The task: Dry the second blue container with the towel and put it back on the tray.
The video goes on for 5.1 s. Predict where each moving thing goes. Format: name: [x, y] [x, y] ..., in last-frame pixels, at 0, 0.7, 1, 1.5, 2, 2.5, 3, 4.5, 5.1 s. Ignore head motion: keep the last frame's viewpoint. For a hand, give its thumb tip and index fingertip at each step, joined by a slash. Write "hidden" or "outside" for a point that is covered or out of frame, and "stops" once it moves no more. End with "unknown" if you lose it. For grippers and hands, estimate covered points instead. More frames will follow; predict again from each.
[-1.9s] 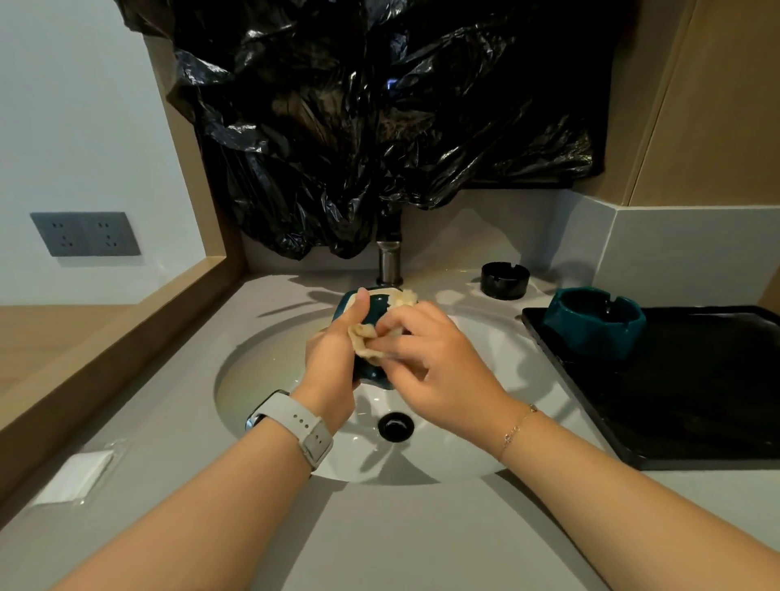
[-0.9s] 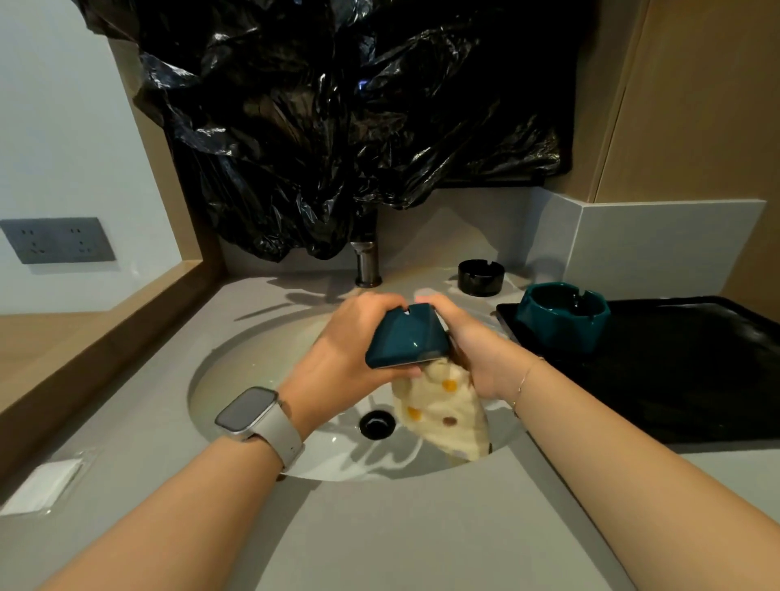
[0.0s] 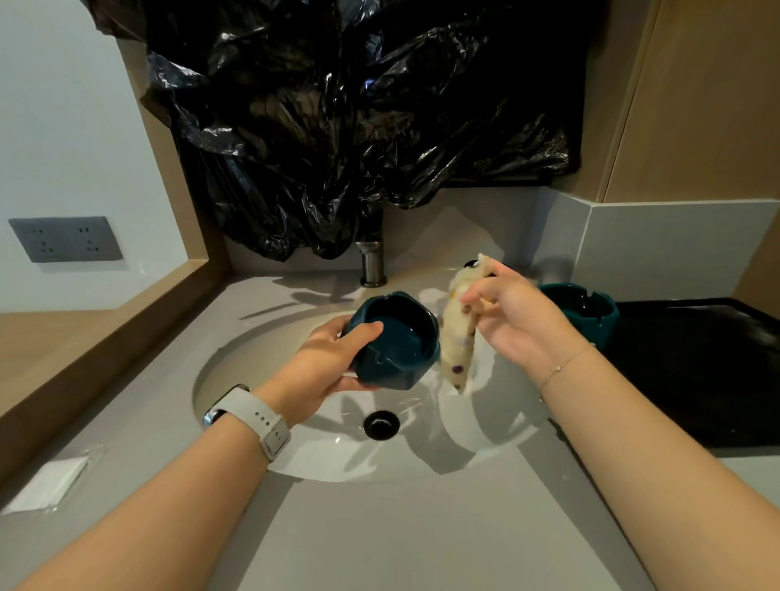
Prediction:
teal faceted ashtray: [394, 341] [402, 368] [413, 388] [416, 385] [410, 374] [396, 346] [392, 329] [650, 293] [649, 321]
cream spotted towel: [461, 322] [459, 362] [427, 354] [428, 358] [426, 357] [421, 347] [424, 342] [743, 306] [712, 294]
left hand: [381, 322]/[378, 317] [393, 338]/[398, 347] [407, 350]/[414, 369] [406, 350]/[406, 365] [401, 346]/[409, 345] [396, 330]/[388, 319] [392, 322]/[378, 293] [482, 306]/[487, 308] [482, 302]/[486, 307]
right hand: [459, 304]/[467, 266] [428, 351]/[429, 292] [408, 323]/[435, 323] [418, 350]/[440, 355] [421, 337]/[450, 355] [411, 337]/[439, 353] [412, 344]/[420, 349] [697, 269]/[730, 291] [699, 284]/[726, 284]

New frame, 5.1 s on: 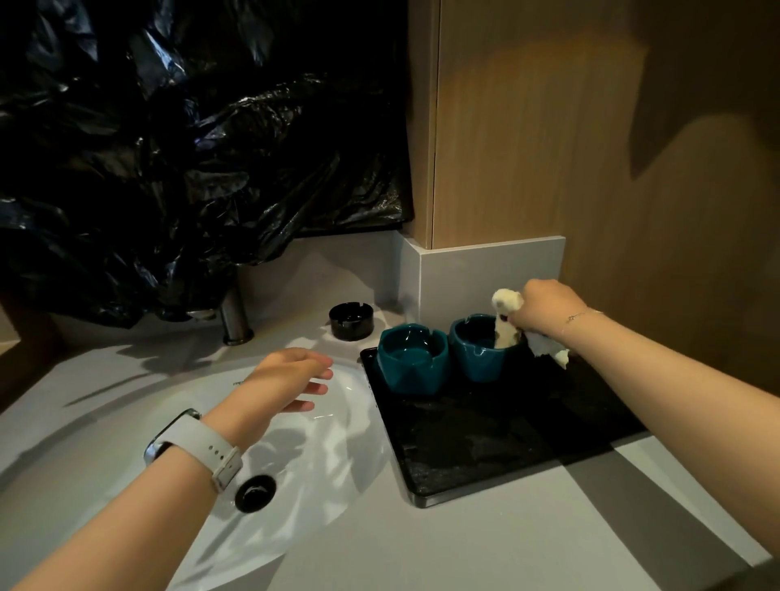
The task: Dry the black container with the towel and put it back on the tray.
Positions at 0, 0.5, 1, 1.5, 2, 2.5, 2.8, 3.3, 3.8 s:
cream spotted towel: [519, 323] [429, 299] [419, 306] [360, 337] [299, 399] [302, 411] [245, 398] [247, 420] [252, 425]
small round black ashtray: [351, 320] [351, 320] [347, 328] [251, 399] [218, 398] [225, 423] [238, 422] [245, 421] [250, 427]
left hand: [322, 359]/[331, 361] [319, 325]/[318, 327] [331, 326]/[328, 326] [237, 417]/[246, 414] [199, 426]/[206, 375] [207, 425]/[210, 429] [222, 417]/[231, 420] [234, 417]/[244, 420] [236, 421]/[249, 428]
right hand: [510, 315]/[527, 314] [429, 294]/[429, 295] [417, 307]/[412, 300] [359, 333]/[353, 331] [300, 388]/[297, 387] [294, 363]/[325, 374] [232, 403]/[235, 404] [259, 417]/[256, 426] [260, 423]/[256, 421]

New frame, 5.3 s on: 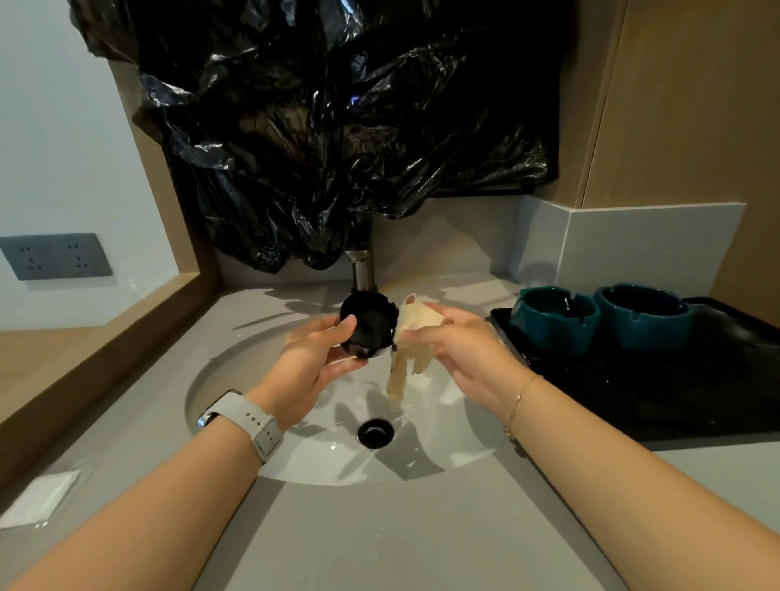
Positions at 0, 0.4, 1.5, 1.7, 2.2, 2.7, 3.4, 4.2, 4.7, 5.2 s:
cream spotted towel: [412, 339] [420, 338] [402, 364] [414, 357] [414, 349] [420, 336] [423, 342] [427, 357] [414, 354] [475, 377]
small round black ashtray: [368, 323] [383, 318] [379, 361] [389, 355] [374, 346] [390, 343] [391, 337] [385, 374] [377, 351] [426, 360]
left hand: [354, 322]/[356, 319] [369, 321]/[363, 307] [362, 321]/[365, 344] [372, 320]/[374, 345] [348, 317]/[359, 336] [390, 323]/[376, 329] [391, 314]/[375, 337] [372, 330]/[381, 354] [345, 321]/[368, 331] [404, 360]/[408, 372]
right hand: [403, 340]/[412, 308] [403, 320]/[409, 322] [384, 343]/[396, 365] [390, 333]/[401, 352] [396, 328]/[412, 350] [406, 323]/[415, 329] [406, 332]/[416, 347] [396, 330]/[403, 335] [397, 331]/[392, 337] [430, 331]/[428, 340]

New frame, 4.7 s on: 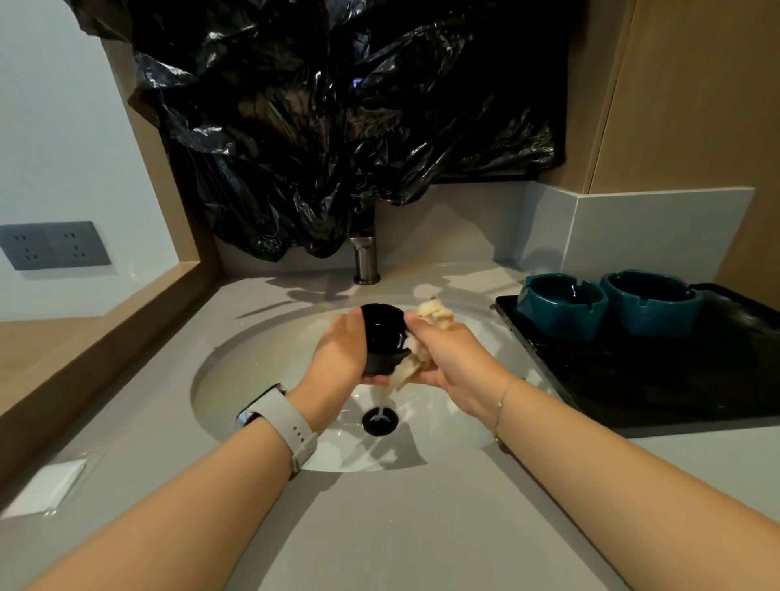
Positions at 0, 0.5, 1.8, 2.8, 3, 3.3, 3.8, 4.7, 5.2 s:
cream spotted towel: [420, 341] [483, 363] [408, 318] [413, 323] [403, 336] [405, 350] [445, 333] [380, 323] [388, 340]
small round black ashtray: [383, 339] [434, 347] [387, 339] [379, 331] [372, 332] [378, 344] [401, 337] [360, 309] [369, 333]
left hand: [351, 308]/[373, 318] [412, 346]/[416, 359] [367, 312]/[382, 320] [364, 303]/[369, 313] [358, 304]/[366, 314] [369, 310]/[383, 334] [384, 308]/[396, 336] [343, 301]/[370, 311] [359, 321]/[379, 328]
right hand: [404, 318]/[398, 324] [436, 318]/[435, 327] [404, 318]/[401, 320] [397, 322]/[391, 308] [393, 336]/[378, 316] [393, 349]/[372, 347] [432, 300]/[436, 321] [368, 329]/[374, 320] [382, 337]/[381, 332]

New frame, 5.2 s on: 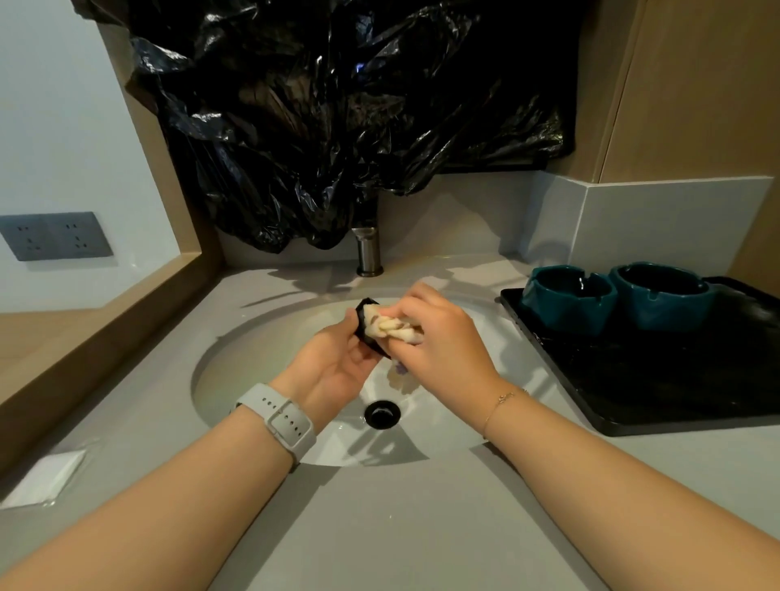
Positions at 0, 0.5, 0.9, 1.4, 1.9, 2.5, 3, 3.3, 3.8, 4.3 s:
cream spotted towel: [390, 333] [459, 341] [464, 352] [463, 323] [420, 367] [411, 316] [420, 325] [419, 338] [459, 255] [478, 236]
small round black ashtray: [370, 325] [409, 311] [409, 310] [399, 311] [404, 336] [405, 316] [409, 319] [408, 322] [386, 310] [455, 302]
left hand: [361, 313]/[381, 320] [397, 319]/[394, 329] [408, 322]/[411, 305] [381, 313]/[381, 300] [405, 331]/[407, 320] [400, 319]/[412, 315] [403, 320]/[413, 316] [400, 319]/[407, 321] [366, 302]/[372, 307] [434, 288]/[436, 293]
right hand: [384, 330]/[383, 324] [432, 272]/[433, 316] [429, 293]/[440, 316] [462, 282]/[450, 302] [417, 333]/[417, 332] [430, 312]/[407, 306] [437, 313]/[412, 308] [424, 323]/[402, 311] [464, 237]/[453, 238] [541, 247]/[525, 227]

